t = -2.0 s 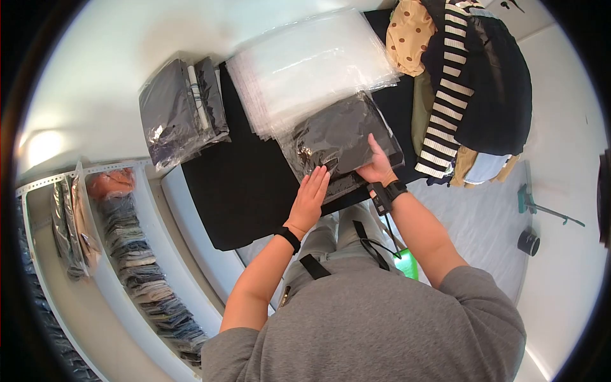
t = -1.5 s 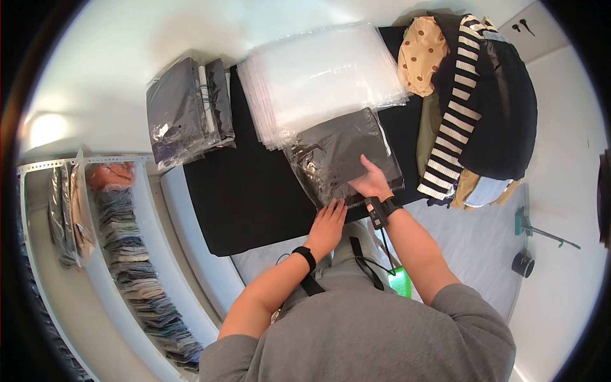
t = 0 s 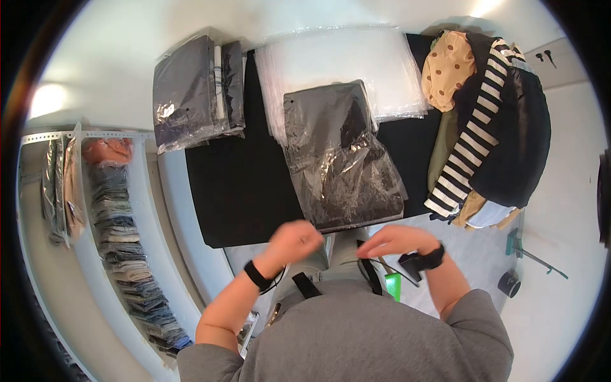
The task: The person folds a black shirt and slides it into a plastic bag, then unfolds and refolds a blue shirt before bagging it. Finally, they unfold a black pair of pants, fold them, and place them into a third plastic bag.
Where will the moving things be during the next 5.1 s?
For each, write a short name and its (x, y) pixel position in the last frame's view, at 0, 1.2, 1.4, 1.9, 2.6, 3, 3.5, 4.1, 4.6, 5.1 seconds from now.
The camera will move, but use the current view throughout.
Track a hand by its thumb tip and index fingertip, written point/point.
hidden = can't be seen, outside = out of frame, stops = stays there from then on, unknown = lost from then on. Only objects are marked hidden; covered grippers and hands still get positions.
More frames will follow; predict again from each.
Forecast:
folded black shirt with white lettering: (326, 119) (329, 120) (327, 123) (330, 137) (336, 222) (333, 249) (326, 184) stops
clear plastic bag: (340, 156) (340, 160) (332, 163) (332, 174) (337, 203) (336, 229) (329, 210) (330, 207) (327, 190) (325, 178)
left hand: (317, 240)/(315, 240) (287, 162)/(290, 169) (283, 164)/(286, 169) (282, 179)/(283, 186) (251, 179)/(257, 190) (232, 180)/(242, 194) (268, 219)/(272, 222) (283, 226)/(289, 216) (279, 197)/(282, 211) (277, 192)/(282, 208)
right hand: (371, 256)/(362, 254) (391, 127)/(392, 132) (393, 132)/(393, 142) (387, 171)/(385, 176) (426, 178)/(420, 184) (441, 168)/(434, 172) (392, 213)/(389, 211) (379, 214)/(375, 206) (383, 200)/(380, 204) (390, 183)/(390, 190)

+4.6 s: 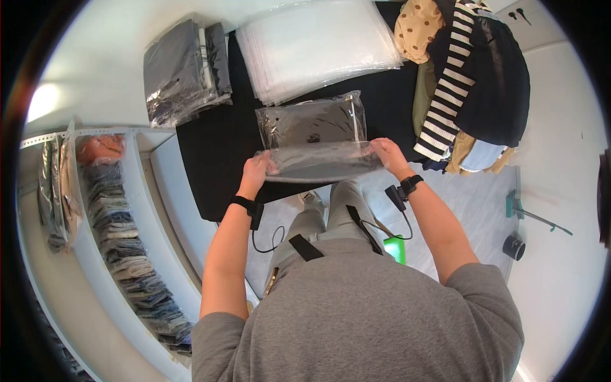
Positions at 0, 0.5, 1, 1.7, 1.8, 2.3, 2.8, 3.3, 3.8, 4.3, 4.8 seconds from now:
folded black shirt with white lettering: (313, 129) (313, 130) (312, 123) (310, 119) (310, 119) (309, 116) (307, 116) (307, 118) (309, 119) (308, 170) (303, 147)
clear plastic bag: (315, 138) (312, 128) (312, 122) (310, 119) (310, 118) (309, 116) (307, 116) (307, 118) (308, 119) (308, 170) (303, 147)
left hand: (269, 151)/(274, 166) (267, 148)/(273, 164) (295, 146)/(292, 128) unknown
right hand: (371, 145)/(369, 150) (376, 128)/(377, 136) (315, 142)/(311, 123) unknown

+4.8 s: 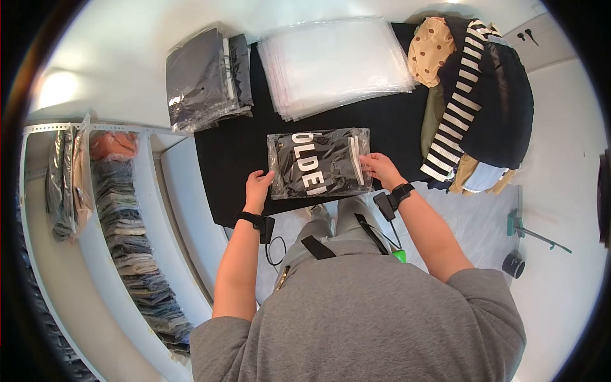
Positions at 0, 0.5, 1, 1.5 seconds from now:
left hand: (272, 171)/(265, 172) (279, 174)/(275, 186) stops
right hand: (362, 155)/(362, 159) (361, 160)/(363, 166) (361, 130)/(364, 134) (375, 128)/(373, 133)

